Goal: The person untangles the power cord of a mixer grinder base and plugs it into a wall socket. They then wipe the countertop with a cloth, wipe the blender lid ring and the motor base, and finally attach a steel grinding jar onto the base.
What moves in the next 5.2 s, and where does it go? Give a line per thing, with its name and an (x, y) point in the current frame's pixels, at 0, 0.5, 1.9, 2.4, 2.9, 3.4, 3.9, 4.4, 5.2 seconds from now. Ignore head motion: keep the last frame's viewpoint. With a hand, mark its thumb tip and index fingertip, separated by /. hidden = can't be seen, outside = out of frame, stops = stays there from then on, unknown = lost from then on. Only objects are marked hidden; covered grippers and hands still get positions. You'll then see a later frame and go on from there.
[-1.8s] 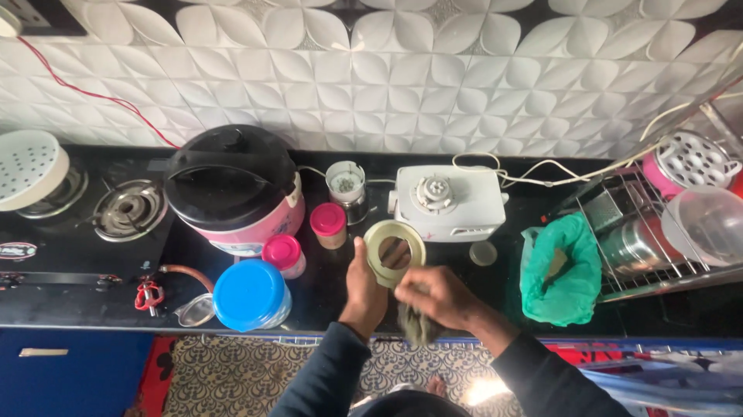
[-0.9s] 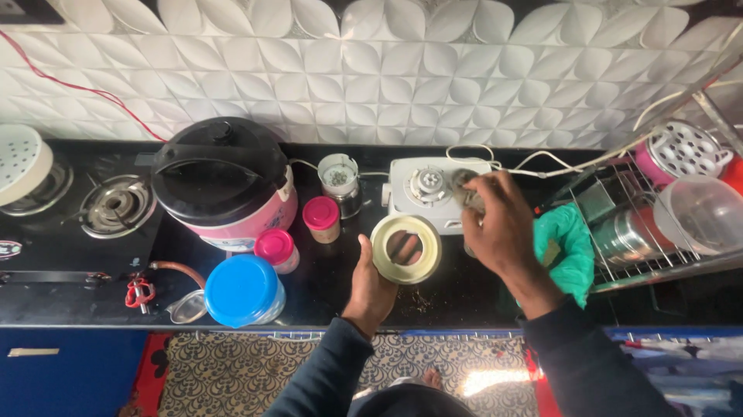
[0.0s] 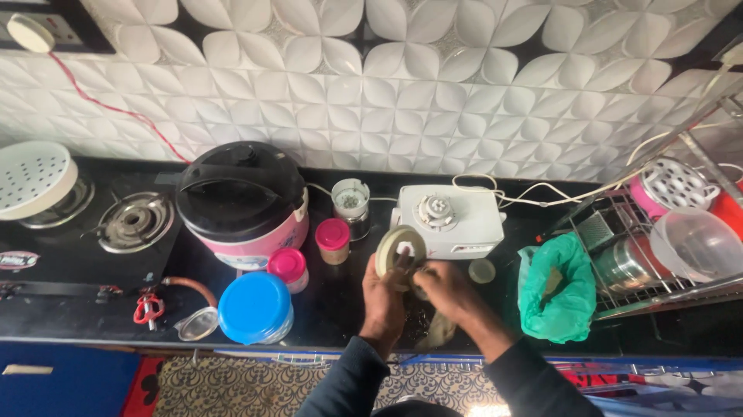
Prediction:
cream blender lid ring: (401, 254) (417, 232) (414, 231) (389, 215) (407, 233) (415, 226) (378, 274) (368, 280) (363, 279)
olive-green cloth: (432, 319) (435, 249) (472, 257) (412, 250) (509, 256) (406, 254) (508, 249) (494, 310) (423, 302)
small clear lid cap: (482, 270) (482, 270) (482, 270) (482, 270) (482, 270) (482, 270) (482, 270) (477, 268) (417, 247)
left hand: (398, 274)/(394, 247) (419, 268)/(421, 221) (387, 219)/(414, 216) (385, 218)/(394, 207) (381, 213)/(405, 213) (383, 221)/(408, 216) (349, 257)/(368, 258) (350, 262)/(361, 270) (405, 225)/(434, 221)
right hand: (413, 274)/(411, 280) (440, 263)/(439, 222) (491, 231)/(473, 224) (436, 275)/(469, 236) (580, 264)/(542, 225) (400, 262)/(402, 262) (491, 253)/(503, 262) (467, 277)/(494, 260) (440, 236)/(416, 245)

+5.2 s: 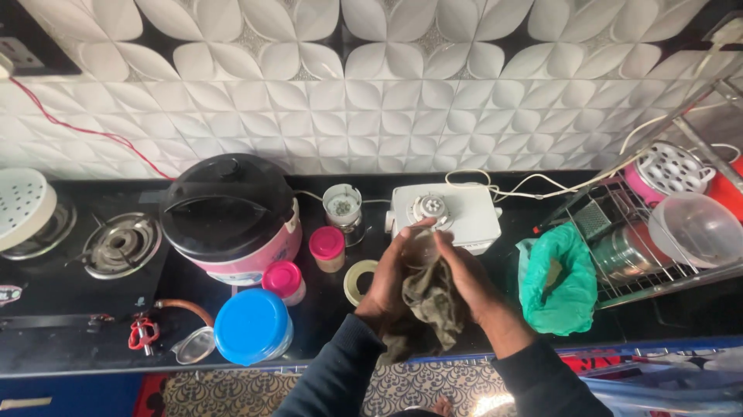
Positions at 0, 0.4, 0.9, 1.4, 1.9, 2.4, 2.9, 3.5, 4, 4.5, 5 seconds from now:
olive-green cloth: (428, 305) (421, 244) (410, 287) (422, 281) (470, 264) (484, 289) (481, 249) (474, 262) (467, 285) (463, 272) (463, 271)
small clear lid cap: (419, 249) (393, 247) hidden hidden hidden hidden hidden (464, 231) hidden hidden hidden
left hand: (405, 229)/(435, 221) (371, 229)/(408, 224) (385, 234)/(420, 227) (412, 235)/(432, 225) (441, 217)/(469, 205) (426, 212)/(479, 214) (448, 237)/(473, 226) (446, 236)/(454, 211) (460, 225)/(462, 241) (432, 221)/(454, 237) (438, 213)/(456, 222)
right hand: (441, 236)/(417, 246) (424, 246)/(433, 230) (418, 279)/(408, 246) (425, 281)/(422, 257) (477, 249)/(483, 231) (489, 268)/(473, 260) (469, 234)/(482, 226) (475, 264)/(477, 231) (471, 248)/(476, 233) (468, 260)/(458, 245) (463, 252)/(460, 248)

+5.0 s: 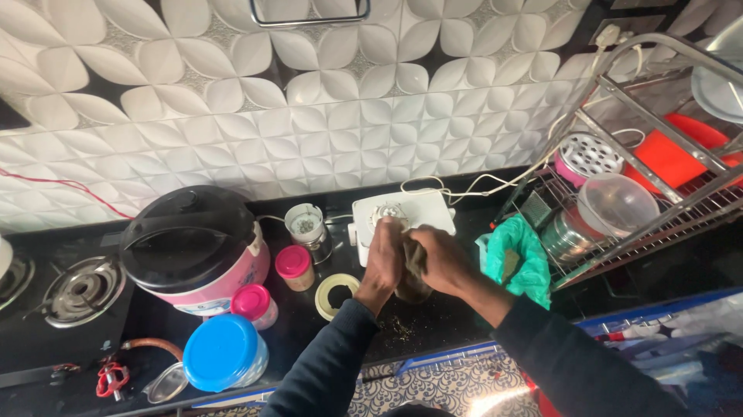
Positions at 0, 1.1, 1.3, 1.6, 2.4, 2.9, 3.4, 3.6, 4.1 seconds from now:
olive-green cloth: (413, 270) (408, 256) (424, 243) (436, 242) (407, 270) (424, 254) (403, 257) (416, 216) (424, 272)
small clear lid cap: hidden (396, 224) (405, 230) (404, 242) (395, 244) hidden hidden hidden hidden
left hand: (381, 220)/(403, 226) (375, 211)/(399, 208) (392, 218)/(413, 214) (406, 233)/(412, 225) (385, 230)/(403, 223) (400, 242)/(394, 212) (380, 241)/(415, 232) (409, 247)/(438, 247) (390, 240)/(428, 228)
right hand: (410, 253)/(408, 249) (400, 239)/(406, 229) (420, 225)/(426, 220) (428, 206)/(424, 205) (421, 242)/(405, 247) (403, 240)/(405, 220) (388, 248)/(388, 242) (410, 202)/(411, 203) (404, 244)/(408, 231)

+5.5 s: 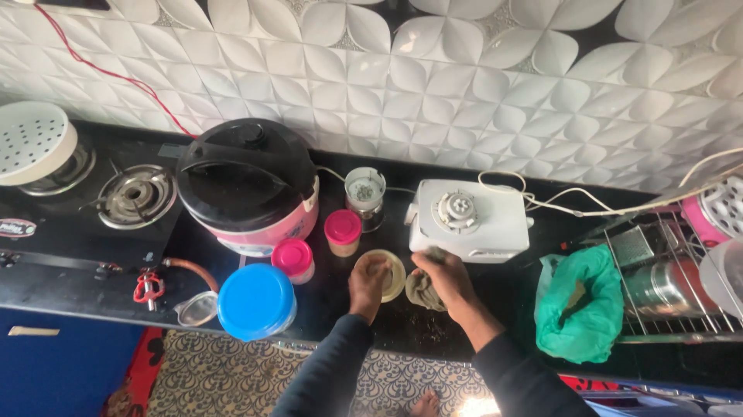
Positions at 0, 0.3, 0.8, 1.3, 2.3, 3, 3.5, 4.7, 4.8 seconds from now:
olive-green cloth: (425, 287) (391, 234) (378, 212) (494, 256) (599, 413) (527, 333) (610, 362) (526, 323) (524, 308)
small clear lid cap: (380, 272) (379, 266) (371, 260) (377, 272) stops
steel grinding jar: (366, 196) (366, 196) (367, 178) (432, 223) (550, 384) (477, 298) (450, 255) (488, 261) (487, 259)
left hand: (389, 265)/(385, 261) (385, 269)/(384, 252) (364, 263)/(378, 251) (446, 250)/(432, 188) (548, 361)/(550, 335) (448, 277)/(489, 267) (411, 221)/(453, 214) (457, 230)/(477, 228) (459, 239)/(475, 236)
right hand: (419, 255)/(415, 259) (388, 198)/(394, 214) (382, 176)/(385, 178) (472, 179)/(471, 193) (586, 333)/(568, 310) (554, 300)/(524, 278) (669, 381)/(672, 358) (493, 290)/(495, 261) (494, 282)/(491, 266)

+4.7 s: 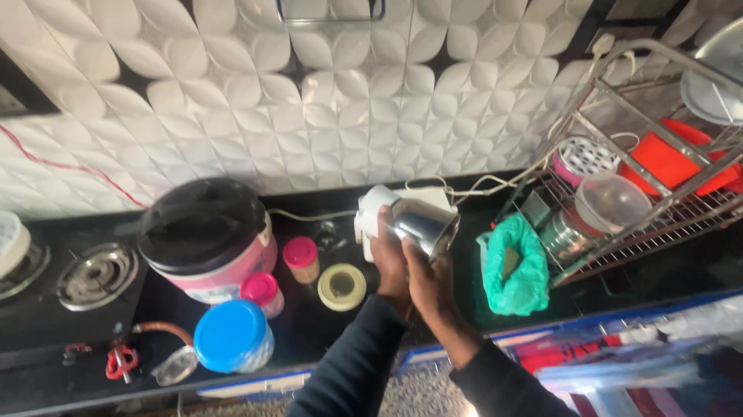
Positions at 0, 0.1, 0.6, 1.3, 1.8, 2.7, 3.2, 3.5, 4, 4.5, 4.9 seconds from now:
olive-green cloth: (442, 255) (441, 248) (435, 228) (427, 203) (408, 226) (464, 217) (433, 265) (494, 252) (453, 194) (397, 244) (439, 257)
steel grinding jar: (409, 222) (408, 221) (409, 260) (407, 241) (403, 247) (419, 244) (359, 245) (369, 252) (386, 252) (379, 258) (405, 259)
left hand: (382, 207)/(400, 206) (384, 213)/(400, 211) (404, 276)/(403, 228) (415, 279)/(381, 215) (428, 284)/(381, 241) (427, 277)/(402, 226) (369, 262)/(356, 238) (377, 282)/(357, 243) (395, 298)/(366, 224) (396, 303)/(365, 222) (394, 294)/(385, 217)
right hand: (410, 234)/(412, 219) (413, 232)/(412, 226) (427, 226)/(421, 229) (405, 210)/(412, 212) (404, 224)/(401, 203) (454, 197)/(434, 196) (478, 212)/(438, 221) (507, 182)/(479, 212) (509, 174)/(506, 130) (404, 316)/(413, 252) (408, 306)/(430, 298)

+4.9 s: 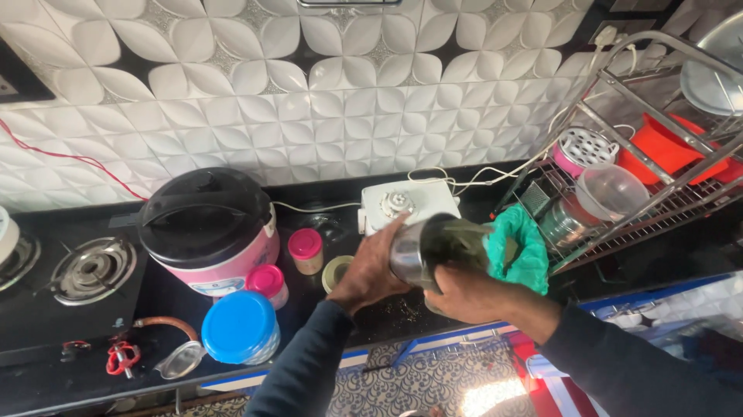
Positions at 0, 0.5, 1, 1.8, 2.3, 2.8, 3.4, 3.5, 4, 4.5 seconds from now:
olive-green cloth: (455, 249) (434, 273) (414, 285) (476, 258) (477, 264) (461, 262) (462, 254) (464, 252) (464, 255) (447, 267)
steel grinding jar: (423, 251) (436, 231) (416, 227) (438, 250) (435, 257) (424, 247) (423, 243) (429, 243) (422, 264) (431, 242)
left hand: (412, 287)/(404, 210) (426, 261)/(411, 198) (392, 212)/(398, 199) (428, 237)/(422, 212) (410, 222)/(431, 224) (397, 232)/(424, 229) (393, 221)/(421, 220) (416, 242)/(409, 218) (399, 231)/(420, 234) (443, 264)/(409, 218)
right hand: (426, 298)/(447, 290) (428, 260)/(419, 249) (408, 267)/(406, 246) (450, 303)/(451, 301) (455, 308)/(454, 301) (434, 301)/(434, 293) (438, 294)/(430, 283) (436, 290)/(427, 276) (456, 293)/(451, 284) (420, 282)/(421, 264)

